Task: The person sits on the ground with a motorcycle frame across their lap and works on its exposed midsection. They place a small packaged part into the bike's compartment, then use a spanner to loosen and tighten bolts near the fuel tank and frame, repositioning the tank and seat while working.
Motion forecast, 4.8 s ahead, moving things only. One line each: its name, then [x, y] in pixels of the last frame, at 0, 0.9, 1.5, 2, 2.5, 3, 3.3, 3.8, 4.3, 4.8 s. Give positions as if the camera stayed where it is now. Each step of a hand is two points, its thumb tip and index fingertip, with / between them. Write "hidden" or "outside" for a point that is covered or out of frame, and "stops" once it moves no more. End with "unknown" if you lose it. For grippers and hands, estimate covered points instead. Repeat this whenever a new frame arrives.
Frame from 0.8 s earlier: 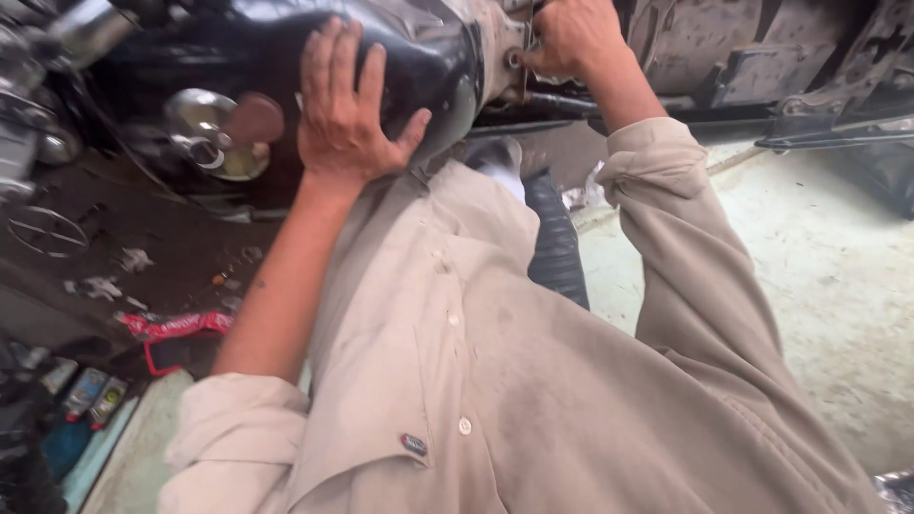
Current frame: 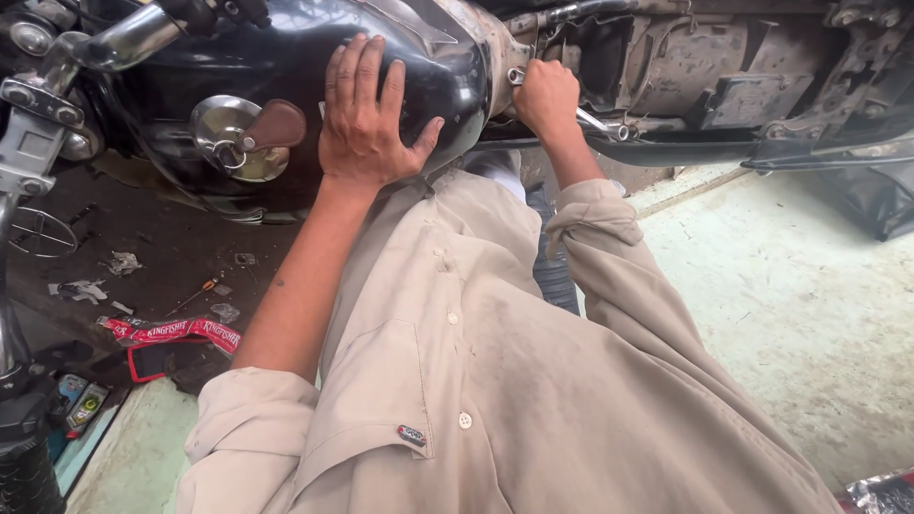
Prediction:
silver ring spanner: [568, 109] [563, 112] [563, 109] [564, 94] [563, 95] [574, 81] [575, 91] [583, 88] [597, 81] [742, 133]
left hand: [435, 118]/[396, 66] [431, 117]/[395, 65] [432, 115]/[393, 67] [432, 112]/[391, 61] [430, 108]/[391, 54] [429, 104]/[392, 53] [429, 99]/[394, 55] [426, 101]/[393, 66] [421, 105]/[394, 76] [428, 109]/[403, 80]
right hand: [528, 84]/[534, 84] [523, 78]/[531, 77] [522, 84]/[532, 78] [521, 79]/[519, 65] [518, 78]/[523, 63] [516, 79]/[520, 63] [524, 85]/[529, 74] [523, 98]/[528, 77] [529, 99]/[532, 72] [674, 103]/[692, 91]

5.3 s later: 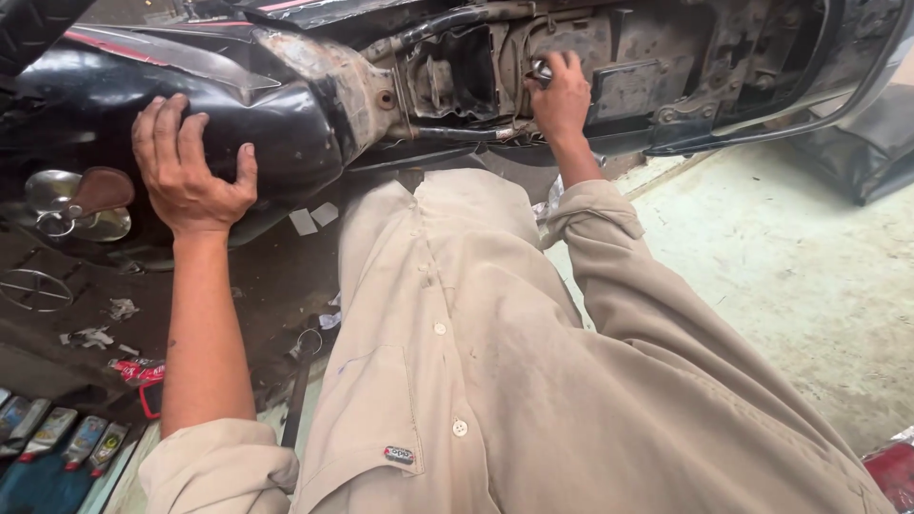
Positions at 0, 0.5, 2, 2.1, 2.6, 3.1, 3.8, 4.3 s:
silver ring spanner: [568, 114] [571, 106] [514, 102] [514, 102] [514, 102] [514, 102] hidden hidden
black tank cover with beige lining: [49, 242] [49, 242] [49, 242] [49, 242] [49, 242] [223, 293] [114, 292] [321, 298]
left hand: [240, 147]/[205, 127] [245, 151]/[211, 129] [231, 150]/[195, 123] [230, 145]/[193, 119] [250, 308]/[230, 308] [150, 273]/[176, 257] [168, 317]/[172, 298] [284, 283]/[259, 264]
right hand: [529, 82]/[543, 61] [574, 67]/[579, 45] [391, 93]/[402, 89] [387, 96]/[400, 90] [348, 127]/[354, 111] [332, 274]/[336, 257] [302, 321]/[308, 299] [248, 399]/[236, 326]

